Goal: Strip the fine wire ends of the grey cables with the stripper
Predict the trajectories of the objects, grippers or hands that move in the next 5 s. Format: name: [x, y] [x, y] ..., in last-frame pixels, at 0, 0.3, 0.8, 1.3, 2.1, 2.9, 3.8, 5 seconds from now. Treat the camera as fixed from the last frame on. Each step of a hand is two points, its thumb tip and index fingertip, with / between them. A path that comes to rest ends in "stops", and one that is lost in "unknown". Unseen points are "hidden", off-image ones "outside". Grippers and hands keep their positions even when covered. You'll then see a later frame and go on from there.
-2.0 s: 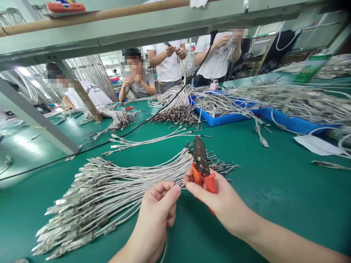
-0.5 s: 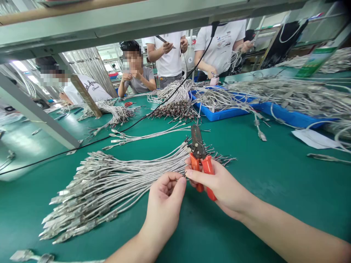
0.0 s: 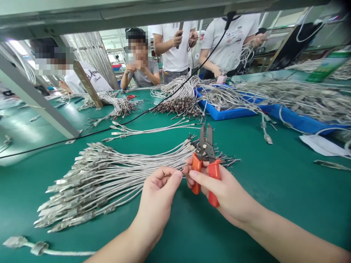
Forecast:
red-handled wire stripper: [206, 158] [206, 159] [208, 161] [208, 160] [196, 185] [197, 219] stops
grey cable with USB plug: [90, 254] [91, 254] [92, 254] [88, 260] [55, 262] [87, 258] [115, 240] [192, 178]
left hand: [185, 169]/[181, 178] [186, 171]/[182, 180] [185, 172]/[183, 181] [191, 178]/[188, 181] [146, 152]/[145, 163] [185, 174]/[182, 184] [194, 180]/[197, 192] [198, 181]/[190, 197]
right hand: [188, 168]/[189, 162] [188, 170]/[189, 165] [188, 173]/[190, 169] [189, 171]/[192, 167] [191, 196]/[187, 174] [185, 179]/[181, 175] [185, 166]/[189, 179] [192, 171]/[196, 184]

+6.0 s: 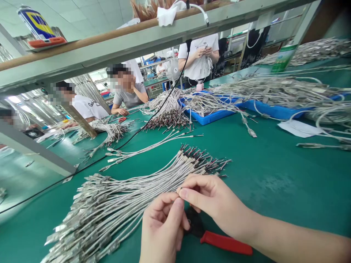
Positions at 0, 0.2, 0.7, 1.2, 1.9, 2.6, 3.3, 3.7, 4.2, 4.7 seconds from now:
grey cable with USB plug: [180, 194] [178, 195] [181, 199] outside outside outside outside outside outside outside
left hand: [183, 195]/[185, 201] [186, 196]/[188, 202] [191, 199]/[195, 206] [183, 198]/[190, 200] [173, 191]/[172, 205] [176, 197]/[176, 205] [175, 196]/[174, 206] [171, 195]/[169, 209] [169, 197]/[166, 208] [173, 197]/[169, 207]
right hand: [179, 192]/[182, 202] [178, 191]/[181, 202] [178, 182]/[184, 193] [176, 185]/[182, 195] [171, 205]/[171, 215] [169, 207]/[175, 216] [170, 210]/[176, 219] [170, 212]/[176, 224] [169, 217]/[171, 229] [172, 213]/[172, 217]

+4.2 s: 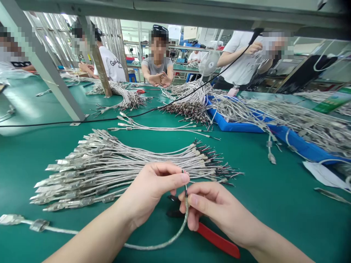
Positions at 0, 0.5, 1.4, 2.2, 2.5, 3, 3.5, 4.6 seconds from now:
grey cable with USB plug: [131, 246] [134, 245] [186, 212] [188, 213] [185, 222] [127, 223] [123, 226] [116, 228]
left hand: [190, 179]/[184, 187] [195, 181]/[188, 187] [214, 188]/[205, 205] [210, 188]/[202, 205] [215, 191]/[203, 210] [210, 183]/[200, 191] [204, 178]/[191, 188] [194, 174]/[187, 182]
right hand: [185, 196]/[180, 207] [188, 194]/[184, 198] [207, 165]/[207, 176] [210, 168]/[213, 180] [209, 168]/[208, 176] [201, 176]/[202, 188] [200, 174]/[201, 192] [204, 171]/[194, 179]

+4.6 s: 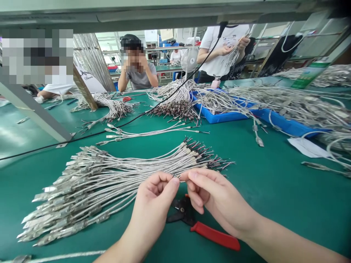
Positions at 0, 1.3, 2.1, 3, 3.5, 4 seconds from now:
grey cable with USB plug: [101, 252] [105, 249] [100, 247] [171, 216] [172, 212] [182, 177]
left hand: [180, 176]/[175, 185] [190, 183]/[190, 193] [175, 172]/[178, 183] [171, 167]/[171, 182] [174, 170]/[174, 184] [180, 173]/[181, 178]
right hand: [189, 171]/[181, 180] [188, 169]/[193, 179] [166, 187]/[166, 202] [170, 194]/[169, 202] unknown

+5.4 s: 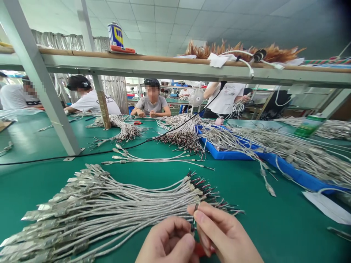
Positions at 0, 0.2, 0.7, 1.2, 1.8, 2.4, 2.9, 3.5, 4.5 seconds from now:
red-handled wire stripper: [200, 251] [200, 251] [200, 251] [200, 251] [200, 251] [200, 251] [200, 251] [200, 251] [198, 193]
grey cable with USB plug: [194, 226] [192, 225] outside [189, 221] [189, 221] [186, 219] [186, 222] outside outside
left hand: [196, 228]/[196, 234] [194, 223]/[196, 243] [195, 228]/[190, 238] [192, 223]/[189, 243] [188, 222]/[187, 241] [189, 221]/[183, 226] [192, 221]/[187, 231] [173, 202]/[169, 215] [173, 205]/[169, 214]
right hand: [194, 208]/[196, 232] [193, 212]/[184, 224] [188, 216]/[199, 249] [186, 218]/[192, 244] [190, 214]/[187, 219] [189, 214]/[188, 227] [189, 217]/[190, 225] [188, 214]/[185, 210] [179, 206]/[180, 197]

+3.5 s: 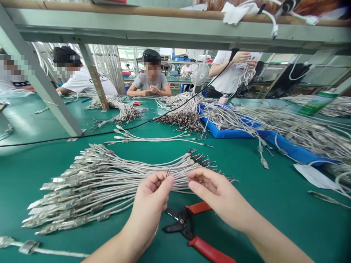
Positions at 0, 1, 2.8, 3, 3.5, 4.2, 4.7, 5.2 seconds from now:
red-handled wire stripper: [191, 234] [200, 165] [194, 186] [186, 192] [183, 190] [183, 191] [182, 192] [180, 193]
grey cable with USB plug: [85, 256] outside [166, 209] [148, 226] [73, 252] stops
left hand: [175, 173]/[172, 184] [175, 176]/[172, 182] [170, 166]/[164, 171] [163, 165]/[160, 172] [161, 164]/[159, 171] [163, 165]/[160, 172] [164, 166]/[160, 173] [164, 167]/[162, 173]
right hand: [189, 182]/[186, 179] [181, 176]/[182, 169] [187, 189]/[178, 197] [186, 185]/[177, 199] [184, 183]/[175, 195] [187, 185]/[176, 201] [182, 189]/[175, 199] [179, 192]/[175, 201]

